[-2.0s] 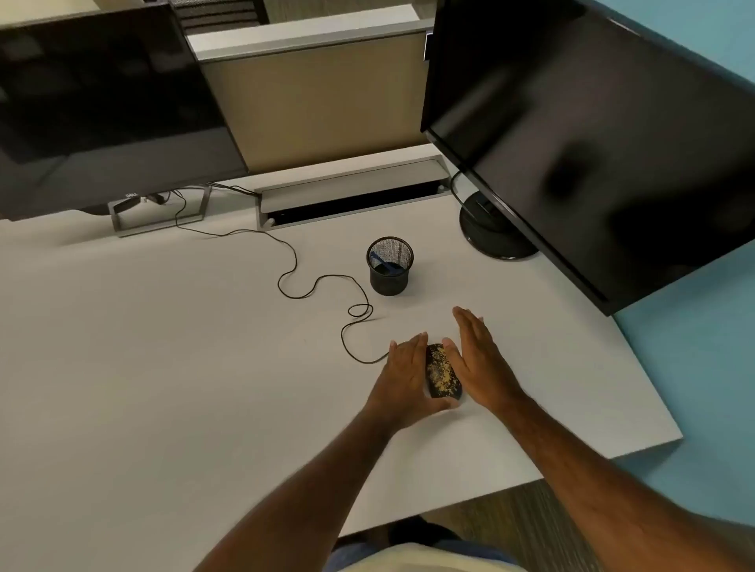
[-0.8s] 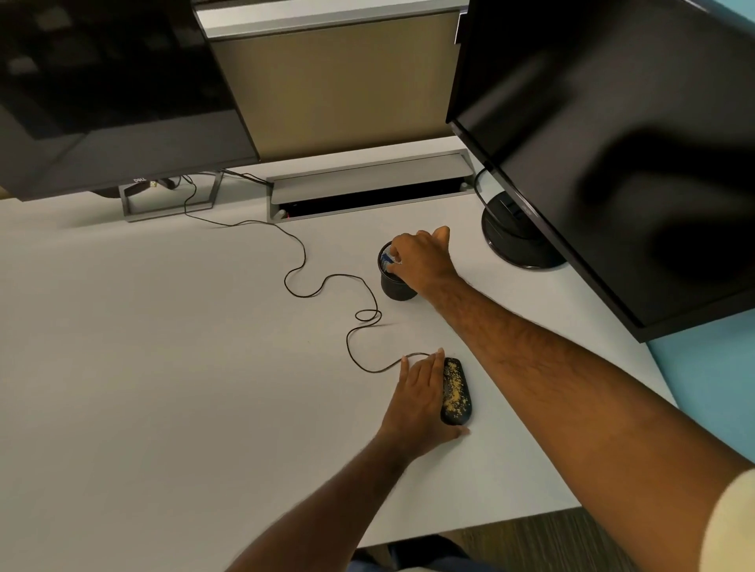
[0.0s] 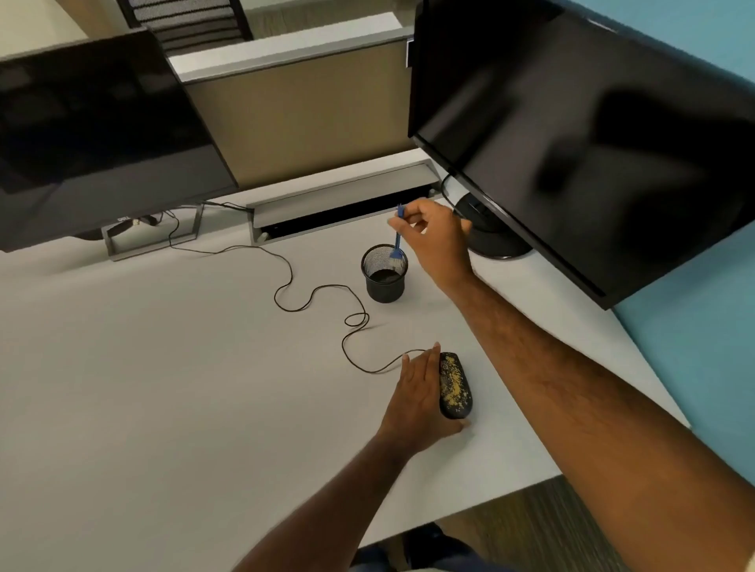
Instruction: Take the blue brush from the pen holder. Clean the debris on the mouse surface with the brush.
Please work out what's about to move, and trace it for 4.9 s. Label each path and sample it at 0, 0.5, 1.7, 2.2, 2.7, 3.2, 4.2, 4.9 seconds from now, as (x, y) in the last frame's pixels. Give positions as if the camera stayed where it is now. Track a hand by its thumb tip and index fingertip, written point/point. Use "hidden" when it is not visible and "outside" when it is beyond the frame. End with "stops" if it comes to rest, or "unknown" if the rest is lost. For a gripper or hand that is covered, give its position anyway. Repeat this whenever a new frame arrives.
black wired computer mouse: (454, 384) (470, 407) (621, 556) outside outside outside outside outside
small blue brush: (399, 233) (512, 291) outside outside outside outside outside outside
left hand: (474, 422)/(438, 345) (490, 455)/(459, 362) outside/(616, 487) outside/(665, 531) outside/(668, 530) outside/(660, 521) outside/(649, 508) outside/(641, 505)
right hand: (394, 216)/(403, 219) (522, 276)/(527, 280) outside outside outside outside outside outside

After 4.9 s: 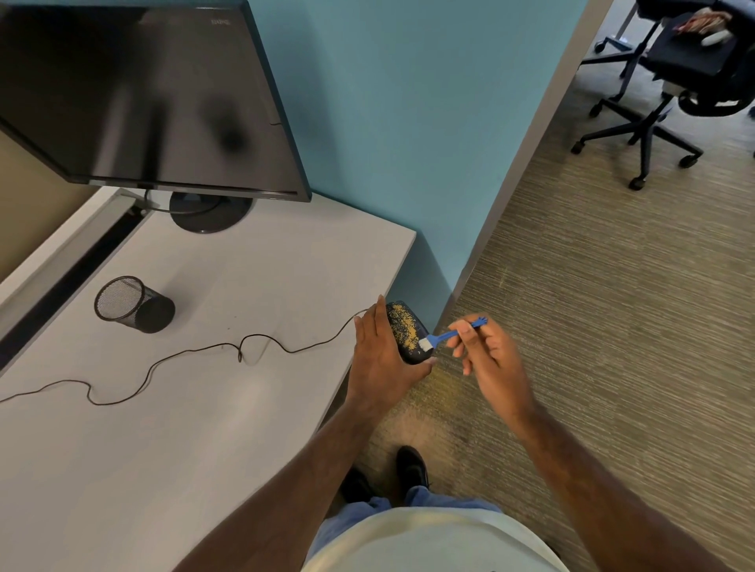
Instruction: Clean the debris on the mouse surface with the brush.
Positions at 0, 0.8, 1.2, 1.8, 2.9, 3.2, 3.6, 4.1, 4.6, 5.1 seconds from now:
black wired computer mouse: (408, 333) (405, 334) (405, 331) (406, 330) (405, 337) (405, 339) (413, 342) (419, 342) (426, 341) (432, 341)
small blue brush: (453, 333) (461, 334) (442, 342) (442, 343) (437, 348) (445, 344) (444, 348) (468, 341) (486, 335) (492, 335)
left hand: (439, 361)/(380, 298) (435, 362)/(377, 299) (436, 358)/(378, 297) (434, 359)/(380, 296) (434, 366)/(378, 304) (434, 369)/(378, 304) (440, 372)/(387, 306) (447, 372)/(393, 305) (454, 374)/(403, 303) (460, 374)/(407, 304)
right hand: (465, 324)/(452, 329) (471, 327)/(458, 331) (452, 332)/(440, 334) (451, 333)/(441, 338) (443, 338)/(432, 342) (458, 334)/(446, 339) (453, 337)/(443, 342) (479, 330)/(466, 340) (494, 326)/(481, 335) (505, 326)/(490, 332)

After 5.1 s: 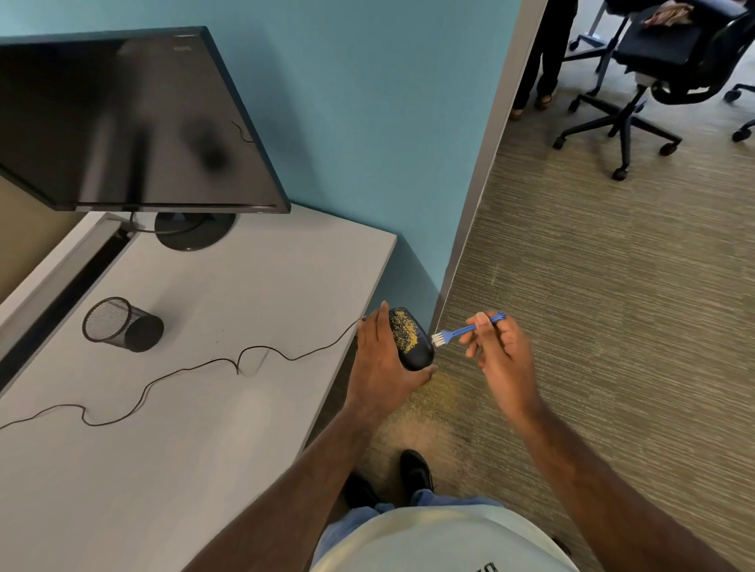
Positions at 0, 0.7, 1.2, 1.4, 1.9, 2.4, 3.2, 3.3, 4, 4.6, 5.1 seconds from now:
black wired computer mouse: (410, 339) (414, 342) (411, 344) (411, 344) (412, 346) (415, 346) (417, 348) stops
small blue brush: (467, 329) (433, 345) (456, 336) (468, 333) (434, 341) (452, 334) (462, 323) (463, 321) (449, 321) stops
left hand: (440, 369)/(385, 304) (441, 374)/(388, 309) (440, 375)/(384, 306) (439, 376)/(384, 307) (437, 378)/(385, 310) (440, 379)/(388, 308) (443, 381)/(390, 309) (443, 380)/(389, 308) (442, 381)/(391, 309) stops
right hand: (479, 319)/(466, 326) (438, 335)/(430, 344) (464, 321)/(455, 329) (477, 318)/(467, 333) (442, 327)/(434, 336) (462, 320)/(451, 332) (469, 309)/(459, 325) (470, 306)/(459, 320) (456, 305)/(448, 321) (461, 298)/(452, 316) (457, 302)/(448, 319)

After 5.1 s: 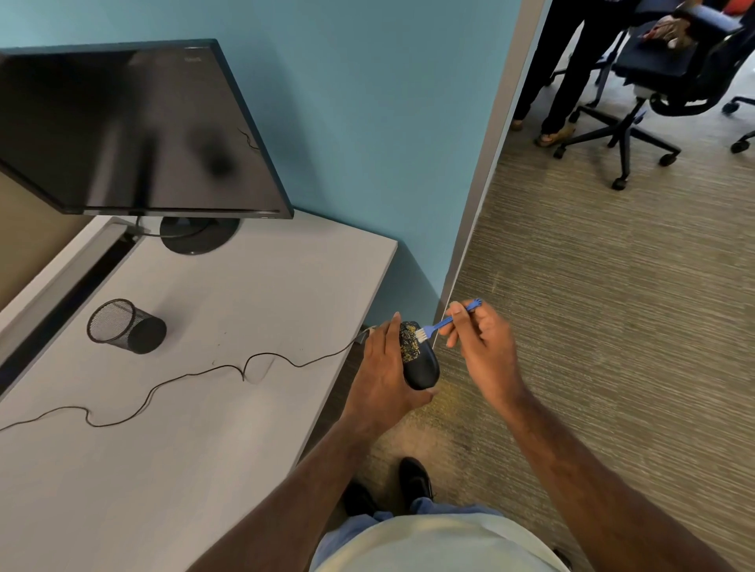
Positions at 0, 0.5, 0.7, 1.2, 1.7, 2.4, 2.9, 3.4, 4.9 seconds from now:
small blue brush: (448, 320) (444, 324) (456, 322) (452, 330) (456, 329) (453, 319) (442, 319) (443, 317) (431, 312)
right hand: (455, 306)/(446, 323) (450, 311)/(443, 324) (462, 308)/(454, 326) (459, 317)/(454, 329) (461, 314)/(454, 330) (460, 305)/(450, 321) (449, 303)/(441, 317) (451, 301)/(444, 314) (438, 296)/(433, 309)

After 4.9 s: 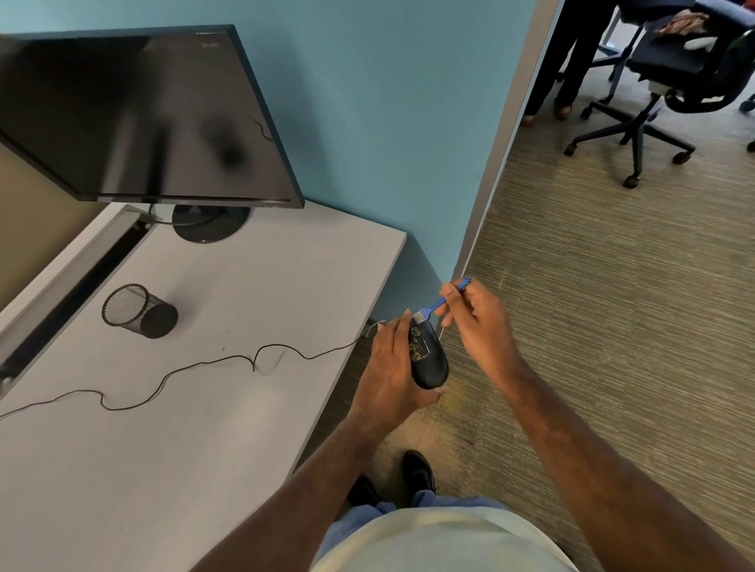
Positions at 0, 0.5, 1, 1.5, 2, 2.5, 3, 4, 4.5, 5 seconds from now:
black wired computer mouse: (427, 353) (425, 356) (428, 366) (431, 365) (423, 366) (426, 368) (425, 368) (423, 364) stops
small blue brush: (441, 301) (452, 306) (459, 315) (461, 320) (459, 333) (446, 342) (440, 346) (425, 353) (431, 346) (466, 335)
left hand: (447, 391)/(403, 317) (445, 396)/(401, 321) (447, 403)/(400, 329) (452, 407)/(408, 327) (445, 406)/(399, 329) (445, 411)/(400, 331) (445, 410)/(398, 331) (450, 397)/(392, 322) stops
right hand: (449, 285)/(443, 298) (461, 290)/(455, 304) (468, 300)/(460, 315) (465, 306)/(460, 320) (459, 318)/(456, 331) (440, 331)/(443, 336) (435, 332)/(442, 339) (421, 345)/(427, 348) (431, 339)/(435, 339) (467, 326)/(467, 332)

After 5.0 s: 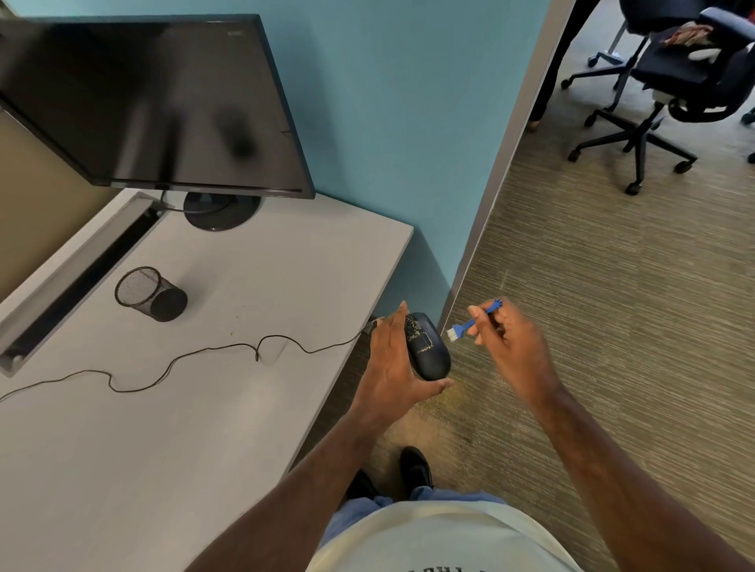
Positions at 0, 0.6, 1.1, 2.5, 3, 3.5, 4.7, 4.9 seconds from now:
black wired computer mouse: (427, 346) (426, 346) (424, 345) (420, 338) (423, 340) (421, 334) (422, 328) (421, 328)
small blue brush: (473, 321) (440, 334) (469, 329) (468, 322) (426, 319) (433, 306) (446, 291) (461, 285)
left hand: (456, 383)/(403, 305) (451, 381)/(401, 307) (451, 381)/(400, 307) (446, 376)/(395, 302) (446, 374)/(397, 302) (446, 371)/(399, 302) (447, 363)/(402, 298) (449, 365)/(401, 297)
right hand: (474, 312)/(474, 318) (441, 326)/(441, 331) (469, 321)/(469, 328) (471, 308)/(468, 319) (426, 307)/(428, 314) (436, 294)/(439, 304) (450, 279)/(451, 288) (464, 273)/(461, 284)

